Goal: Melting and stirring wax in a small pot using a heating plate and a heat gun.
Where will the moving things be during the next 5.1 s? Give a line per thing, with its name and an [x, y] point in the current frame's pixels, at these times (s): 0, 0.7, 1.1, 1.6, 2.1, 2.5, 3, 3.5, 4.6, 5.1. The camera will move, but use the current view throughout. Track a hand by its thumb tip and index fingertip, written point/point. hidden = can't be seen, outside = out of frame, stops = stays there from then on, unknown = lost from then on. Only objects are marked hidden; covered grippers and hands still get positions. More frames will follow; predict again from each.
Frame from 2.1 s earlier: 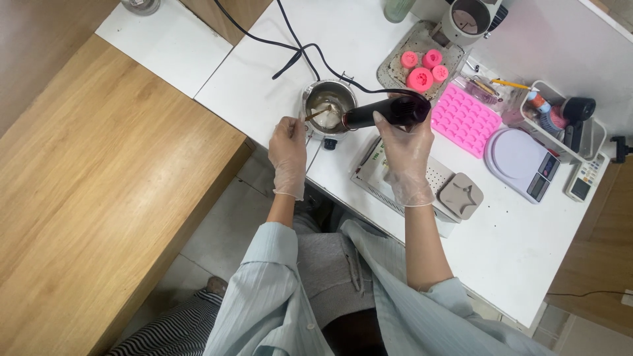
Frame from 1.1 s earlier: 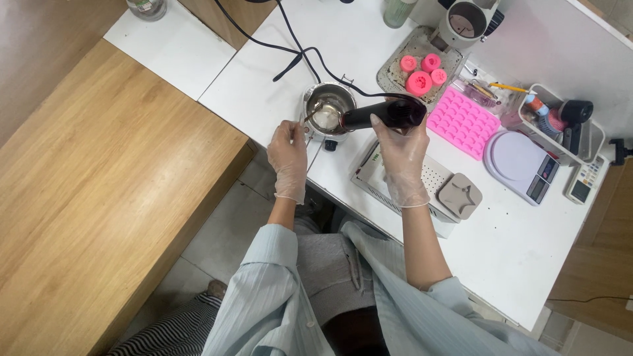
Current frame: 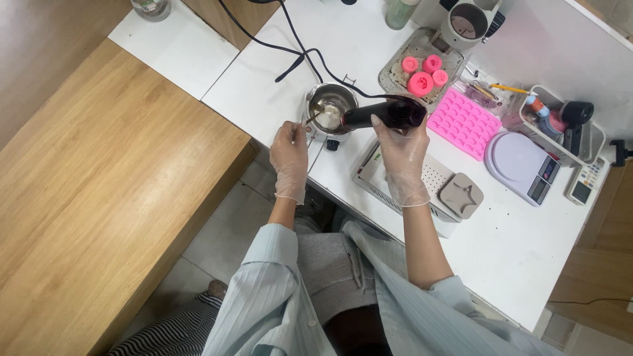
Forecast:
black heat gun with red tip: [384, 116] [389, 111] [393, 108] [377, 82] [369, 77] stops
left hand: [302, 126]/[301, 134] [304, 127]/[302, 135] [305, 128]/[303, 137] [307, 128]/[304, 141] [310, 141]/[295, 143] [320, 162]/[306, 153] [326, 165]/[318, 160] [330, 162]/[324, 174] stops
right hand: [373, 119]/[395, 101] [379, 115]/[403, 96] [381, 110]/[406, 92] [368, 87]/[394, 60] [358, 85]/[379, 53] [356, 87]/[375, 53] [357, 87]/[376, 54] [356, 84]/[375, 50] [352, 85]/[370, 52] [351, 86]/[369, 55]

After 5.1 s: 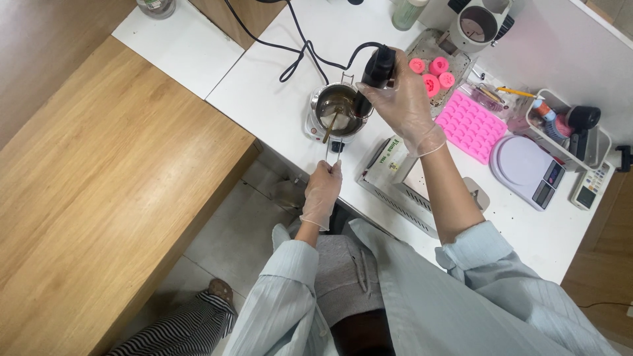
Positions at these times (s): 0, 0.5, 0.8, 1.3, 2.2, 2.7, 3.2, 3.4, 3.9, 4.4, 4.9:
black heat gun with red tip: [375, 77] [375, 72] [377, 70] [377, 72] [377, 72] [379, 72] [377, 73] [376, 75] [377, 73] [366, 79] [388, 69]
right hand: [360, 87]/[379, 57] [360, 82]/[381, 54] [361, 79]/[385, 52] [362, 82]/[385, 58] [361, 81]/[383, 58] [363, 81]/[384, 54] [362, 81]/[381, 51] [361, 83]/[379, 51] [363, 80]/[383, 50] [357, 80]/[375, 58] [376, 74]/[398, 49]

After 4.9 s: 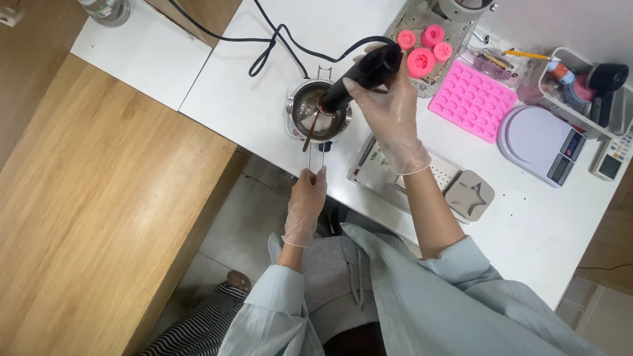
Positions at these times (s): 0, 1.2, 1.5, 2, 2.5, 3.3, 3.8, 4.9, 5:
black heat gun with red tip: [360, 77] [364, 83] [362, 85] [364, 86] [367, 87] [367, 92] [368, 92] [371, 87] [371, 87]
left hand: [323, 171]/[317, 185] [324, 177]/[311, 177] [320, 179]/[328, 181] [310, 175]/[319, 174] [302, 175]/[310, 177] [302, 177]/[308, 177] [302, 177]/[308, 176] [304, 174]/[298, 180] [303, 175]/[298, 180]
right hand: [347, 85]/[368, 53] [348, 86]/[372, 56] [347, 89]/[373, 60] [347, 92]/[379, 62] [352, 90]/[380, 62] [352, 93]/[378, 66] [354, 93]/[379, 65] [356, 90]/[381, 61] [357, 90]/[383, 61]

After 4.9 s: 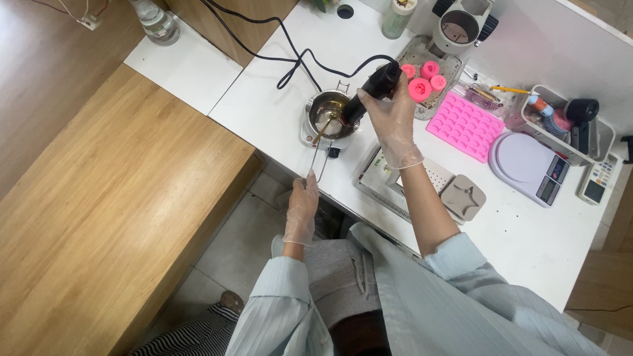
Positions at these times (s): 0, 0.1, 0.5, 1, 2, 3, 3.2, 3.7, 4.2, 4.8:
black heat gun with red tip: [372, 91] [372, 91] [372, 92] [371, 95] [358, 101] [225, 136] [220, 139] [207, 146] [206, 151] [206, 151]
gold stirring spoon: [322, 131] [322, 131] [322, 131] [322, 131] [322, 131] [322, 131] [322, 131] [322, 131] [326, 122] [340, 124]
left hand: [310, 174]/[304, 183] [309, 175]/[303, 183] [308, 171]/[303, 181] [301, 172]/[297, 180] [371, 115]/[351, 79] [238, 165]/[256, 149] [237, 167]/[251, 152] [228, 172]/[228, 146] [321, 170]/[304, 158] [330, 158]/[319, 160]
right hand: [359, 93]/[381, 71] [360, 93]/[382, 71] [360, 95]/[383, 72] [359, 96]/[383, 69] [353, 112]/[365, 78] [361, 184]/[366, 148] [381, 170]/[380, 145] [329, 156]/[328, 131] [314, 135]/[314, 130] [347, 111]/[347, 117]

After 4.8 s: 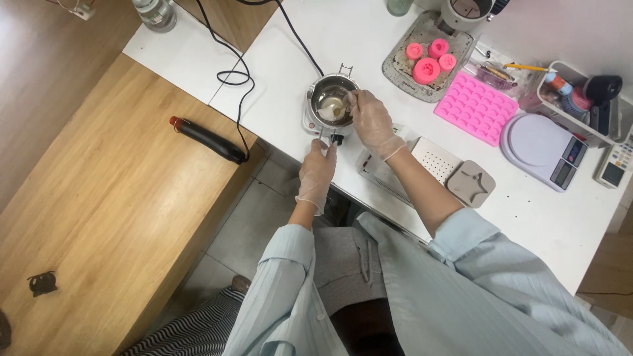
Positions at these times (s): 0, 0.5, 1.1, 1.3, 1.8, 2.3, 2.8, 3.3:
right hand: [351, 94]/[351, 100] [349, 95]/[347, 97] [342, 92]/[341, 93] [346, 88]/[345, 82] [363, 93]/[363, 93] [355, 96]/[363, 89] [335, 100]/[357, 102] [354, 103]/[357, 103]

